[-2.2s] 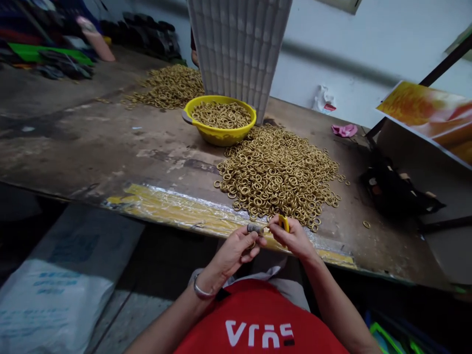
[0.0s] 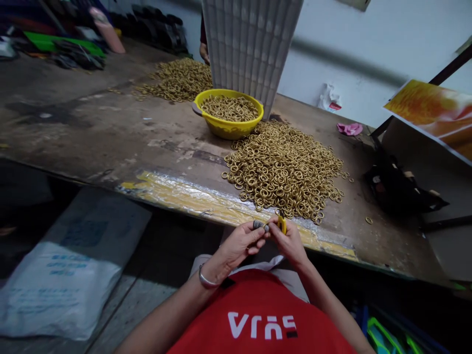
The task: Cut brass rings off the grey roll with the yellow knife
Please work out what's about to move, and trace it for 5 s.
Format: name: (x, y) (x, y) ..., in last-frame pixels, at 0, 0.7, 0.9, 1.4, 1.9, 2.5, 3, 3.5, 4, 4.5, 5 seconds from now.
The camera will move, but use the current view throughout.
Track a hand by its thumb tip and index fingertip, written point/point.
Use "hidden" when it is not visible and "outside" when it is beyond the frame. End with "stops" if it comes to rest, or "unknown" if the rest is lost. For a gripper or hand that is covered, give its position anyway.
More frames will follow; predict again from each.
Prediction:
yellow utility knife: (282, 224) (290, 221) (278, 217) (306, 208) (298, 217) (273, 227) (286, 215) (277, 215) (294, 209) (294, 216) (279, 231)
brass ring: hidden hidden hidden (291, 208) (283, 220) hidden hidden hidden hidden hidden hidden
brass ring: hidden hidden hidden hidden hidden hidden hidden hidden (278, 207) (280, 218) hidden
left hand: (268, 231)/(266, 232) (277, 237)/(271, 247) (273, 220)/(266, 227) (288, 207)/(282, 212) (285, 221)/(282, 228) (267, 220)/(264, 226) (260, 222)/(253, 230) (267, 222)/(264, 230) (274, 214)/(273, 214) (282, 218)/(279, 223) (274, 226)/(269, 231)
right hand: (271, 224)/(269, 230) (299, 227)/(290, 223) (287, 220)/(282, 220) (295, 209)/(293, 212) (286, 217)/(283, 222) (284, 232)/(272, 227) (293, 220)/(287, 219) (284, 218)/(279, 215) (283, 210)/(283, 216) (284, 216)/(284, 222) (286, 234)/(278, 232)

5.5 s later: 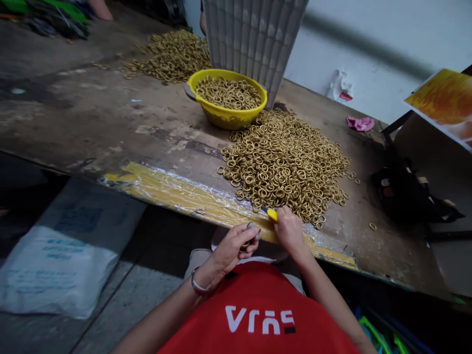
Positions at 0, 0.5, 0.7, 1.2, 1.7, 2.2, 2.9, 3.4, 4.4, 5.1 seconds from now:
yellow utility knife: (272, 214) (283, 231) (282, 235) (270, 239) (276, 220) (253, 208) (287, 218) (284, 233) (280, 235) (272, 213)
brass ring: hidden hidden hidden hidden hidden hidden (271, 219) (266, 233) (267, 232) hidden
left hand: (261, 229)/(257, 239) (259, 232)/(259, 229) (264, 238)/(268, 236) (265, 235)/(259, 239) (268, 258)/(263, 261) (255, 242)/(254, 245) (257, 268)/(248, 276) (262, 230)/(259, 232) (265, 232)/(264, 237) (265, 243)/(259, 248)
right hand: (280, 219)/(277, 218) (270, 224)/(276, 231) (270, 229)/(273, 233) (279, 244)/(273, 242) (282, 230)/(279, 228) (263, 213)/(258, 210) (275, 216)/(276, 221) (271, 233)/(270, 236) (274, 235)/(268, 234) (280, 218)/(273, 214)

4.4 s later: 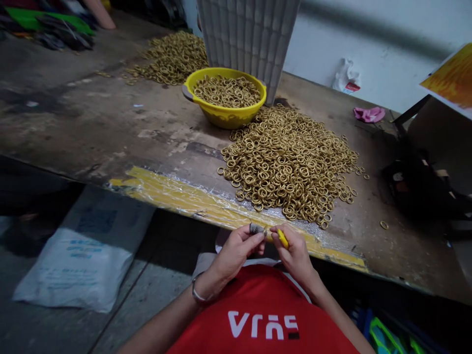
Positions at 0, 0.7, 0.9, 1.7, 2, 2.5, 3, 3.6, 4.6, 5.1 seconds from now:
yellow utility knife: (282, 237) (275, 213) (260, 201) (278, 216) (280, 222) (271, 236) (266, 211) (251, 199) (288, 225) (267, 236)
left hand: (265, 235)/(265, 239) (266, 245)/(260, 251) (254, 229)/(250, 233) (264, 219)/(263, 217) (267, 225)/(264, 224) (265, 234)/(260, 234) (257, 237)/(253, 243) (244, 218)/(240, 225) (267, 230)/(265, 232) (261, 234)/(254, 242)
right hand: (275, 237)/(270, 236) (283, 218)/(275, 214) (270, 206)/(263, 200) (266, 213)/(267, 226) (270, 218)/(268, 229) (277, 240)/(269, 237) (274, 216)/(268, 214) (260, 206)/(255, 204) (272, 226)/(273, 225) (277, 240)/(268, 235)

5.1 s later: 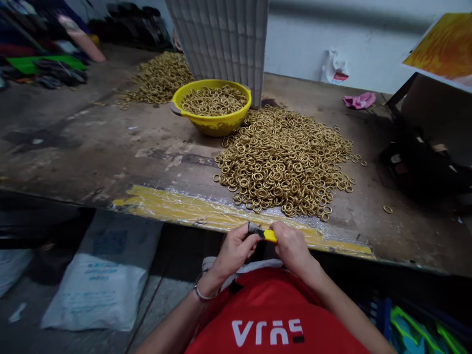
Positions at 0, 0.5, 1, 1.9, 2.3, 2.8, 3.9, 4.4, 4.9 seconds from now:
yellow utility knife: (269, 235) (256, 215) (274, 220) (270, 208) (262, 195) (282, 219) (270, 228) (259, 194) (279, 209)
left hand: (260, 234)/(255, 242) (247, 233)/(246, 237) (259, 233)/(258, 231) (264, 237)/(260, 242) (249, 223)/(251, 229) (265, 222)/(263, 220) (258, 228)/(257, 228) (254, 229)/(252, 232) (259, 214)/(259, 215)
right hand: (279, 238)/(270, 234) (268, 217)/(261, 215) (258, 216)/(265, 227) (276, 211)/(272, 210) (265, 198)/(264, 199) (268, 212)/(271, 218) (279, 233)/(272, 228) (268, 195)/(264, 195) (268, 213)/(267, 215)

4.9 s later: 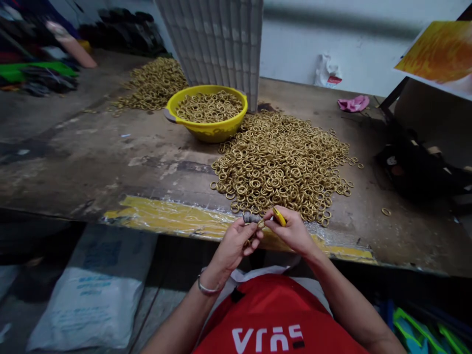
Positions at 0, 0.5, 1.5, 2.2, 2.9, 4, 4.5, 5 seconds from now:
yellow utility knife: (280, 217) (277, 235) (292, 212) (297, 236) (301, 225) (301, 230) (293, 239) (289, 202)
brass ring: hidden hidden hidden (277, 244) (286, 258) hidden hidden hidden
left hand: (259, 223)/(259, 223) (266, 230)/(263, 236) (261, 264)/(256, 268) (279, 249)/(276, 251) (284, 260)/(279, 266) (281, 232)/(283, 236) (287, 234)/(283, 239) (276, 229)/(272, 235)
right hand: (268, 221)/(267, 224) (285, 241)/(272, 233) (293, 215)/(290, 217) (282, 239)/(280, 246) (309, 233)/(302, 232) (287, 224)/(289, 225) (301, 244)/(292, 241) (293, 206)/(287, 205)

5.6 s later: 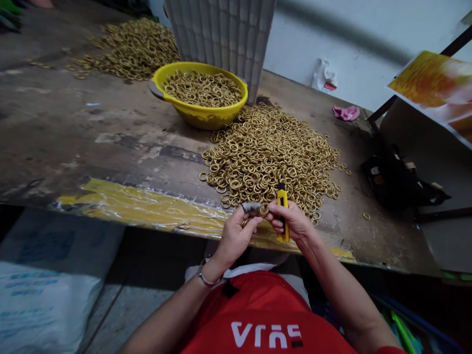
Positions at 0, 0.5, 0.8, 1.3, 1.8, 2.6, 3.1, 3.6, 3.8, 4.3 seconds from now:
yellow utility knife: (282, 211) (289, 222) (278, 233) (307, 212) (300, 216) (305, 230) (287, 242) (305, 212) (302, 194) (307, 219)
brass ring: (264, 209) (273, 219) hidden hidden hidden hidden hidden hidden hidden hidden
left hand: (261, 217)/(259, 211) (270, 224)/(268, 226) (274, 227)/(271, 230) (276, 240)/(269, 246) (277, 227)/(272, 230) (285, 238)/(280, 238) (287, 241)/(282, 244) (284, 249)/(278, 256) (275, 232)/(267, 237) (278, 228)/(277, 223)
right hand: (270, 205)/(271, 209) (277, 222)/(281, 234) (287, 239)/(281, 236) (304, 214)/(303, 216) (293, 217)/(290, 218) (286, 235)/(288, 232) (295, 248)/(284, 240) (307, 216)/(302, 213) (302, 197)/(301, 199) (293, 216)/(292, 213)

